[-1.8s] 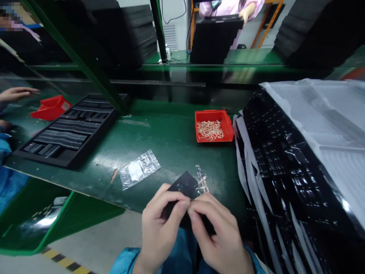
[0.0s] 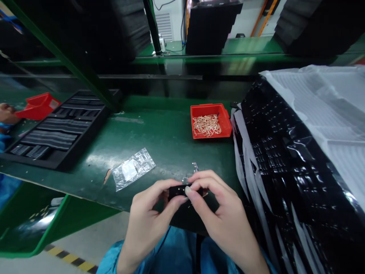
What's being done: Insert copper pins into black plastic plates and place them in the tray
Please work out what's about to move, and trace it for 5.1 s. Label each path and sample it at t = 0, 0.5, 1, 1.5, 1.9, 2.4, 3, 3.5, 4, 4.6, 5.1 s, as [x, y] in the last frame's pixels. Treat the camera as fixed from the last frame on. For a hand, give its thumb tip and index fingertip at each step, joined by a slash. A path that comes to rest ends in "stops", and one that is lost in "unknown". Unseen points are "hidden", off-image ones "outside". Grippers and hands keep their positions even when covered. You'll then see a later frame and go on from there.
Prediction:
black plastic plate: [181, 192] [180, 192] [180, 190] [184, 190] [186, 194] [187, 199] [188, 202] [179, 199] [188, 200] [195, 197] [199, 230]
left hand: [181, 194]/[182, 189] [177, 194]/[182, 187] [178, 193]/[183, 186] [167, 182]/[173, 185] [172, 182]/[177, 188] [176, 188]/[180, 196] [181, 189]/[182, 198] [182, 185]/[174, 201] [177, 187]/[184, 203] [191, 200]/[198, 204] [205, 264]/[201, 233]
right hand: [192, 189]/[191, 197] [191, 189]/[190, 197] [192, 190]/[189, 195] [199, 187]/[201, 178] [197, 193]/[194, 206] [199, 198]/[194, 211] [204, 207]/[194, 221] [195, 210]/[189, 219] [207, 196]/[194, 189] [211, 190]/[206, 203] unknown

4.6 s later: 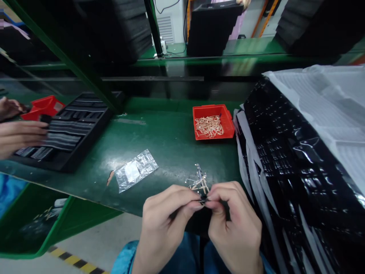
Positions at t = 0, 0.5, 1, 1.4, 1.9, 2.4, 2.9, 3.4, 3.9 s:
black plastic plate: [200, 199] [205, 233] [206, 238] [205, 215] [220, 234] [216, 249] [206, 232] [211, 238] [209, 236]
left hand: [195, 203]/[203, 207] [212, 270]/[207, 237] [213, 251]/[211, 234] [204, 221]/[210, 218] [223, 269]/[218, 237] outside/[213, 247] [209, 242]/[208, 231] [202, 246]/[204, 239] [207, 251]/[206, 236]

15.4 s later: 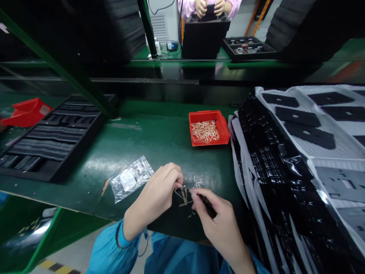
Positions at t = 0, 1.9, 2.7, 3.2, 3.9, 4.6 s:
black plastic plate: [206, 205] [203, 192] [209, 199] [198, 195] [195, 191] [189, 194]
copper pin: [187, 190] [189, 186] [213, 181] [200, 174] [198, 186] hidden
left hand: [172, 178]/[177, 189] [178, 195]/[162, 182] [202, 196]/[198, 199] [194, 197]/[194, 202] [198, 193]/[196, 193] [193, 194]/[189, 184]
right hand: [195, 195]/[189, 196] [192, 173]/[190, 188] [231, 174]/[218, 186] [202, 182]/[199, 189] [203, 189]/[200, 199] [202, 196]/[200, 206]

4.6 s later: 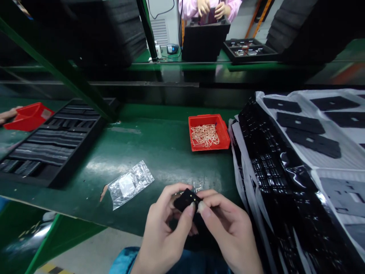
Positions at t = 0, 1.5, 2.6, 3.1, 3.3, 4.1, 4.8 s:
black plastic plate: [188, 203] [190, 212] [194, 214] [201, 224] stops
left hand: [192, 203]/[189, 192] [190, 204]/[194, 205] [177, 197]/[186, 207] [192, 205]/[194, 220] [193, 203]/[194, 219] [189, 211]/[192, 218] [185, 208]/[191, 219]
right hand: [201, 205]/[200, 216] [201, 214]/[199, 224] [206, 218]/[201, 231] [218, 227]/[213, 241] [217, 230]/[214, 244] [208, 219]/[211, 207] [222, 221]/[219, 219]

